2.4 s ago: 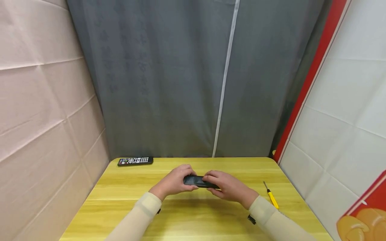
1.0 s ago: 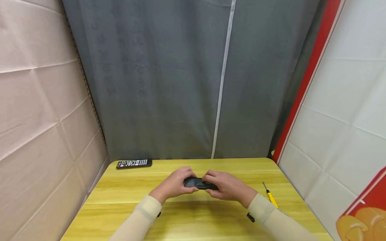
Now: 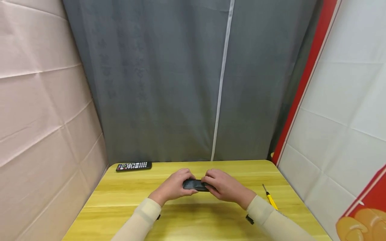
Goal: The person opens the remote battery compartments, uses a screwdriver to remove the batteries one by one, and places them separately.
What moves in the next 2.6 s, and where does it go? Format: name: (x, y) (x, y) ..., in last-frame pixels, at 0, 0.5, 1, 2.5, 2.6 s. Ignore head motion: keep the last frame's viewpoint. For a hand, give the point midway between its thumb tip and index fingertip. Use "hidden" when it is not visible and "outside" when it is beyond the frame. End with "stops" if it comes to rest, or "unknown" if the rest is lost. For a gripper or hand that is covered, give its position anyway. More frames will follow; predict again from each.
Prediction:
black battery cover: (208, 185) hidden hidden (233, 161) (235, 160)
right hand: (203, 187) (202, 187) (201, 187) (231, 163) (232, 162)

